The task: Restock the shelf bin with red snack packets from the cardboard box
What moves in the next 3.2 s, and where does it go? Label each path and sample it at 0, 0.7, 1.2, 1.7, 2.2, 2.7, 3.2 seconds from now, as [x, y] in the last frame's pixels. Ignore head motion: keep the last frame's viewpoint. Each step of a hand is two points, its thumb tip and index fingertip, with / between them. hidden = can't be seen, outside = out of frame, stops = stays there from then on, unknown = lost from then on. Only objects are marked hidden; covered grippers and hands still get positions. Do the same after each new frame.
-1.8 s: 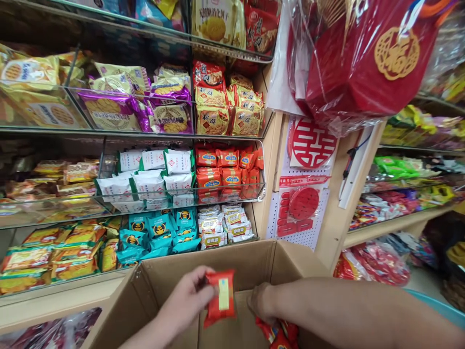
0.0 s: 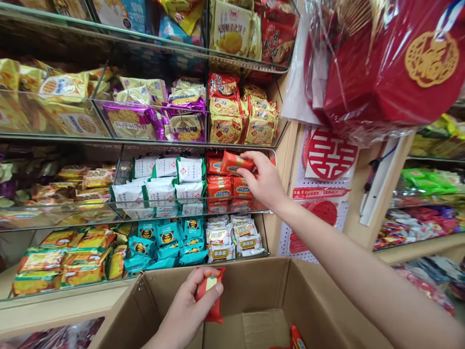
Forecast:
red snack packet: [211, 295] [225, 317] [221, 315] [206, 270] [205, 263] [207, 273] [237, 168]
red snack packet: [237, 165] [217, 167] stops
left hand: [222, 282]/[222, 278] [236, 333]/[240, 321] [226, 320]/[232, 289] [213, 271]/[206, 258] [203, 258]/[193, 238] [208, 266]/[201, 256] [205, 267]/[202, 255]
right hand: [240, 174]/[239, 162] [221, 167]/[219, 162] [222, 166]/[220, 165] [212, 271]/[207, 257] [226, 258]/[218, 249] [215, 284]/[212, 249] [241, 176]/[244, 161]

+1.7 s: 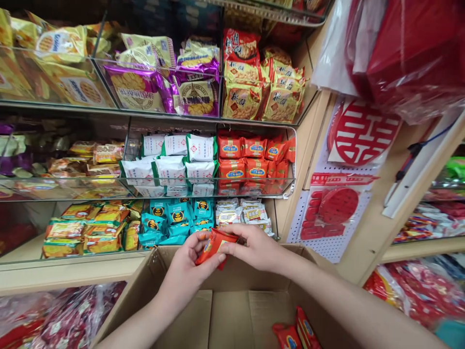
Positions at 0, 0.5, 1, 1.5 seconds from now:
red snack packet: [215, 248] [214, 241] [216, 251] [251, 145]
left hand: [224, 250]/[216, 237] [213, 237]/[202, 217] [218, 245]/[210, 235] [215, 246]/[211, 234]
right hand: [222, 250]/[217, 236] [237, 239]/[228, 229] [225, 262]/[221, 229] [256, 154]/[260, 137]

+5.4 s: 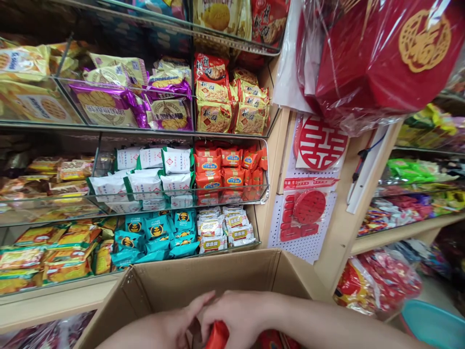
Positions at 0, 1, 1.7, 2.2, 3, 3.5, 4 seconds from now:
red snack packet: [217, 336] [210, 262] [207, 288] [234, 216] [231, 159] stops
red snack packet: hidden [204, 289] [209, 317] [209, 289] [220, 320] [221, 323] [219, 312]
left hand: outside/[218, 297] [202, 264]/[210, 269] [218, 294]/[219, 282] [217, 285]/[211, 280] [231, 336]/[222, 316] [230, 340]/[223, 319] [226, 315]/[222, 289]
right hand: outside/[205, 346] [224, 269]/[216, 261] [207, 303]/[198, 274] [239, 215]/[233, 208] [237, 156]/[239, 155] [228, 159]/[235, 160] [235, 154]/[236, 149]

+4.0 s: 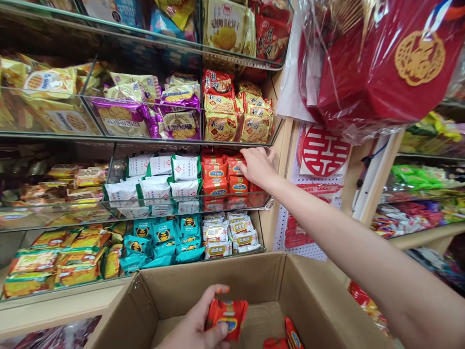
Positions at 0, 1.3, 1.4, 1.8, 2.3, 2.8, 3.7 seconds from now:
red snack packet: [227, 318] [221, 285] [221, 276] [223, 290] [222, 275] [243, 177] hidden
left hand: [235, 320]/[229, 295] [214, 272]/[216, 270] [219, 280]/[217, 268] [224, 298]/[225, 298] [212, 279]/[212, 264] [214, 291]/[218, 278] [217, 297]/[223, 297]
right hand: [241, 161]/[242, 156] [224, 284]/[218, 269] [224, 280]/[223, 266] [227, 295]/[218, 283] [232, 276]/[222, 265] [251, 177]/[247, 171] [219, 202]/[217, 178]

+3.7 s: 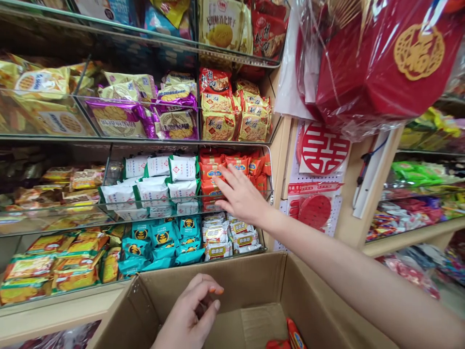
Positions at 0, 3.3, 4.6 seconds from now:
red snack packet: hidden [229, 332] [215, 299]
left hand: [217, 299]/[223, 299] outside/[241, 316] [214, 280]/[212, 278]
right hand: [218, 202]/[215, 178] outside/[232, 326] [232, 317]/[221, 304]

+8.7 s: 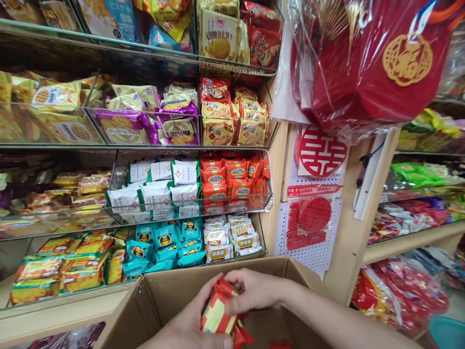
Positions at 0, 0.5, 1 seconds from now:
red snack packet: [227, 290] [230, 269] [232, 273]
bunch of red snack packets: [220, 318] [215, 298] [223, 316]
left hand: [229, 341]/[227, 277] [223, 306]/[210, 255] [232, 340]/[224, 269]
right hand: [226, 311]/[220, 300] [230, 263]/[227, 254] [230, 261]/[232, 257]

